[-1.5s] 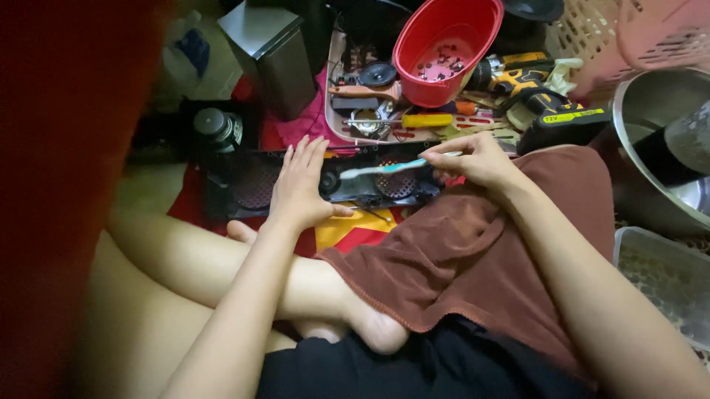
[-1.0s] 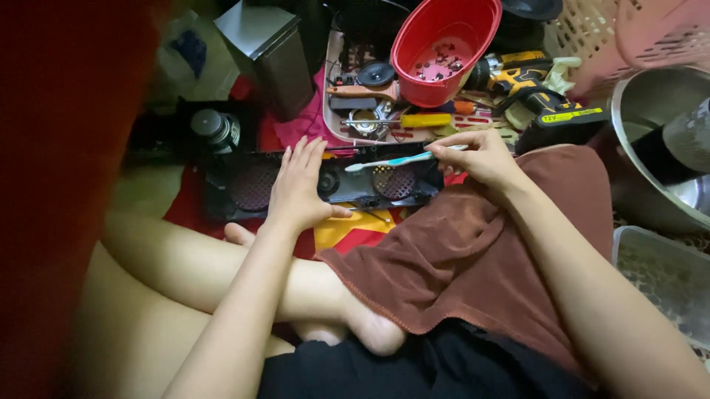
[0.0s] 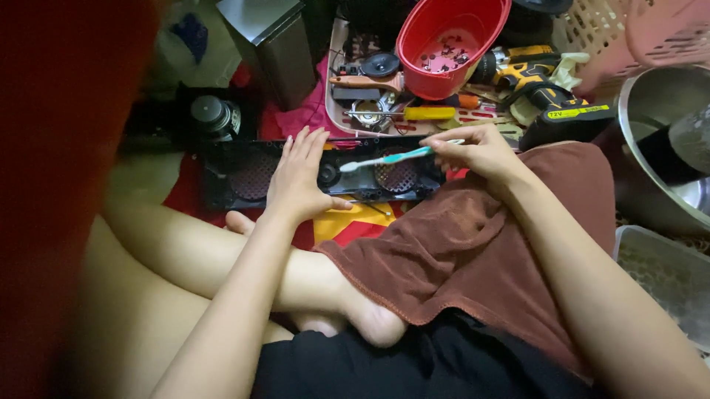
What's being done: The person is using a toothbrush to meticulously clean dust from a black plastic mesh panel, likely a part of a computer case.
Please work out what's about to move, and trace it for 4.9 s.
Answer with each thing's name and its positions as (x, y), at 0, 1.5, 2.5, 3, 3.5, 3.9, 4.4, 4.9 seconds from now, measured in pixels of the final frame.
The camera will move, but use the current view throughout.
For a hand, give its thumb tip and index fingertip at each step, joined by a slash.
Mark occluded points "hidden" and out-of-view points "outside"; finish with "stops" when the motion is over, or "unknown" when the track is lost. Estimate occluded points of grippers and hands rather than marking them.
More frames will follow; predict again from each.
white and teal toothbrush: (399, 156) (387, 171) (393, 164) stops
right hand: (431, 145)/(429, 136) (411, 171)/(412, 162) (415, 160)/(424, 157) (409, 173)/(417, 167) (414, 165)/(418, 159) (407, 172)/(413, 166) (408, 171)/(413, 165) (410, 167)/(416, 160)

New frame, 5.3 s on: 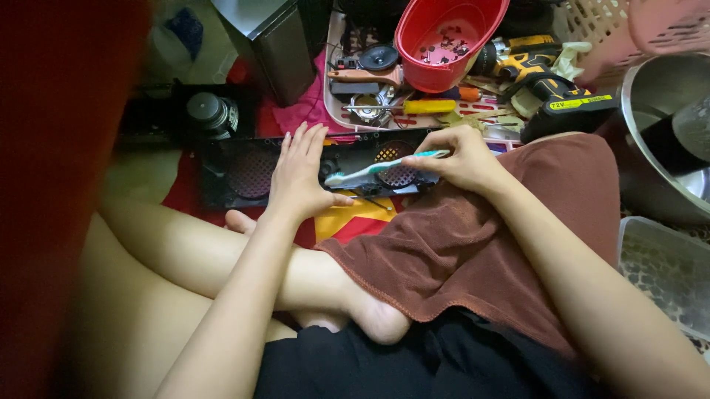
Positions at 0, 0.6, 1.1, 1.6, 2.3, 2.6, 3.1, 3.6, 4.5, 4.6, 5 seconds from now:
white and teal toothbrush: (385, 166) (386, 163) (385, 171) (390, 163) (369, 160) (366, 156) (353, 169) (349, 162) (345, 168) (347, 165) (352, 165)
left hand: (352, 204)/(327, 129) (350, 206)/(326, 129) (352, 202)/(328, 129) (333, 201)/(305, 134) (272, 175)/(260, 198) (263, 180)/(250, 199) (265, 183)/(259, 196) (268, 181)/(266, 196) (270, 178)/(269, 202) (270, 178)/(272, 203) (271, 180)/(269, 207)
right hand: (407, 166)/(412, 158) (410, 163)/(413, 156) (405, 170)/(410, 162) (412, 157)/(418, 151) (392, 144)/(404, 158) (388, 141)/(409, 164) (374, 161)/(396, 174) (387, 155)/(381, 147) (374, 159)/(386, 170) (376, 154)/(388, 165) (380, 152)/(390, 163)

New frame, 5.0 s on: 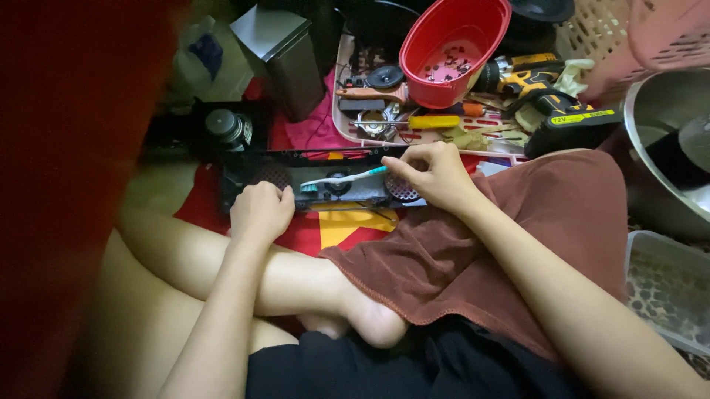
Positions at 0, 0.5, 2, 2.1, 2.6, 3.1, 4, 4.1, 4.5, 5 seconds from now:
white and teal toothbrush: (361, 175) (354, 181) (357, 180) (353, 186) (353, 185) (359, 169) (356, 181) (355, 172) (351, 176) (344, 177)
right hand: (387, 163)/(397, 174) (388, 182)/(383, 175) (391, 181)/(389, 170) (388, 188)/(383, 176) (388, 191)/(385, 177) (392, 175)/(391, 166) (388, 188)/(385, 175) (387, 181)/(387, 170) (385, 183)/(386, 179) (376, 189)/(381, 184)

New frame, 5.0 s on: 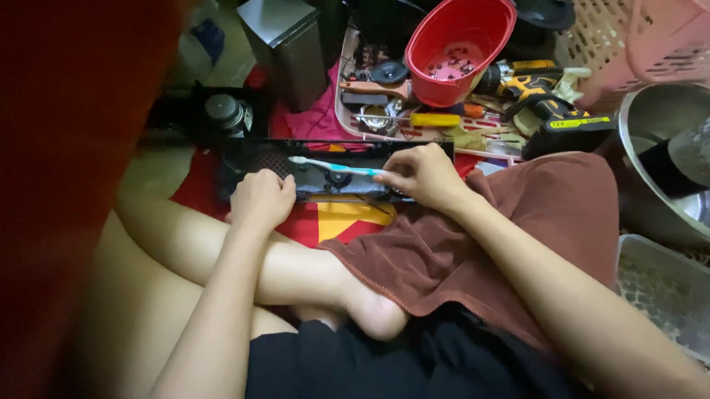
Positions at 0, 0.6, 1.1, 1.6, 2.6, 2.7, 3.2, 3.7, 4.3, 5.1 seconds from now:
white and teal toothbrush: (348, 168) (350, 168) (373, 166) (355, 163) (363, 160) (366, 157) (368, 160) (367, 171) (365, 169) (354, 173)
right hand: (380, 181)/(384, 176) (384, 183)/(389, 175) (405, 173)/(410, 165) (381, 159)/(384, 147) (366, 158)/(363, 154) (371, 153)/(368, 151) (374, 161)/(370, 157) (371, 170)/(366, 168) (368, 170)/(365, 167) (360, 179)/(354, 170)

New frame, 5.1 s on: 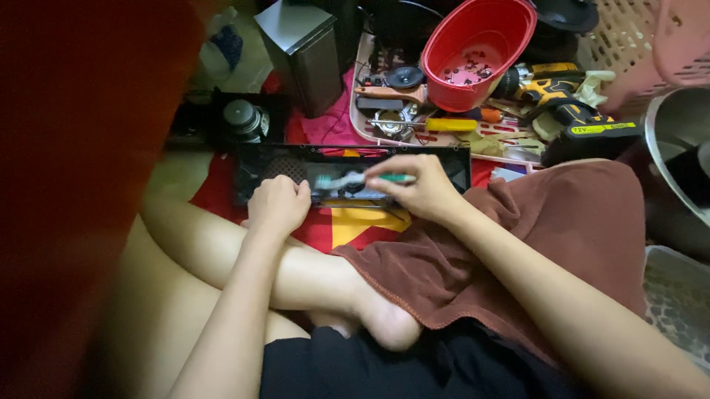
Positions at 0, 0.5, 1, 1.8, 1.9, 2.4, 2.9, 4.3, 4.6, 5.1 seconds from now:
white and teal toothbrush: (366, 178) (365, 176) (341, 173) (341, 185) (332, 169) (341, 179) (345, 176) (347, 173) (348, 164) (347, 165)
right hand: (372, 185)/(366, 176) (383, 176)/(381, 172) (363, 178)/(372, 175) (357, 194)/(366, 192) (362, 181)/(371, 175) (360, 188)/(364, 186) (358, 186)/(365, 182) (370, 180)/(378, 179) (375, 171)/(381, 171) (373, 171)/(376, 172)

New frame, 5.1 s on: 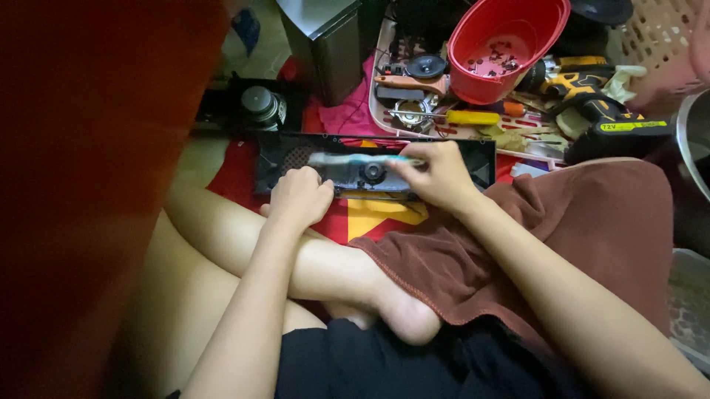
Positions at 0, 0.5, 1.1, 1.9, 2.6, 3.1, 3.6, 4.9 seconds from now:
white and teal toothbrush: (367, 160) (364, 164) (357, 168) (320, 171) (315, 164) (317, 173) (320, 158) (319, 166)
right hand: (393, 167)/(397, 167) (391, 169)/(393, 167) (381, 172)/(385, 168) (356, 169)/(352, 170) (352, 164)/(360, 170) (353, 168)/(355, 172) (355, 159)/(357, 166) (354, 159)/(358, 166)

